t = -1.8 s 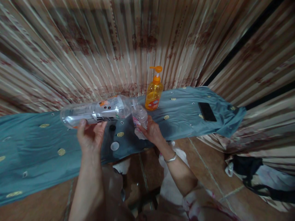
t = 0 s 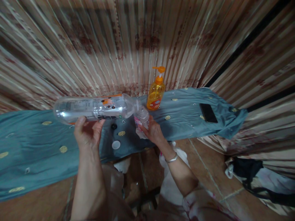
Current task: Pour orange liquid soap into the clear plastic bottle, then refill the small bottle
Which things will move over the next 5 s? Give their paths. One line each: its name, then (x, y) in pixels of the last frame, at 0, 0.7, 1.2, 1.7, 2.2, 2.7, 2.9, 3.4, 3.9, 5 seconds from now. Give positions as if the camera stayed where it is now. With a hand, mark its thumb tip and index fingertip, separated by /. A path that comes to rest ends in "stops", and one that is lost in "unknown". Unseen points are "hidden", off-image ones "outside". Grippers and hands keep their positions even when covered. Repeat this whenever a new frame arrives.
left hand: (87, 116)/(86, 115) (86, 116)/(83, 109) (86, 116)/(85, 110) (86, 116)/(86, 111) (86, 116)/(86, 116) (86, 116)/(86, 115) (87, 116)/(86, 115) (87, 116)/(86, 115) (87, 116)/(88, 118) (87, 116)/(87, 117)

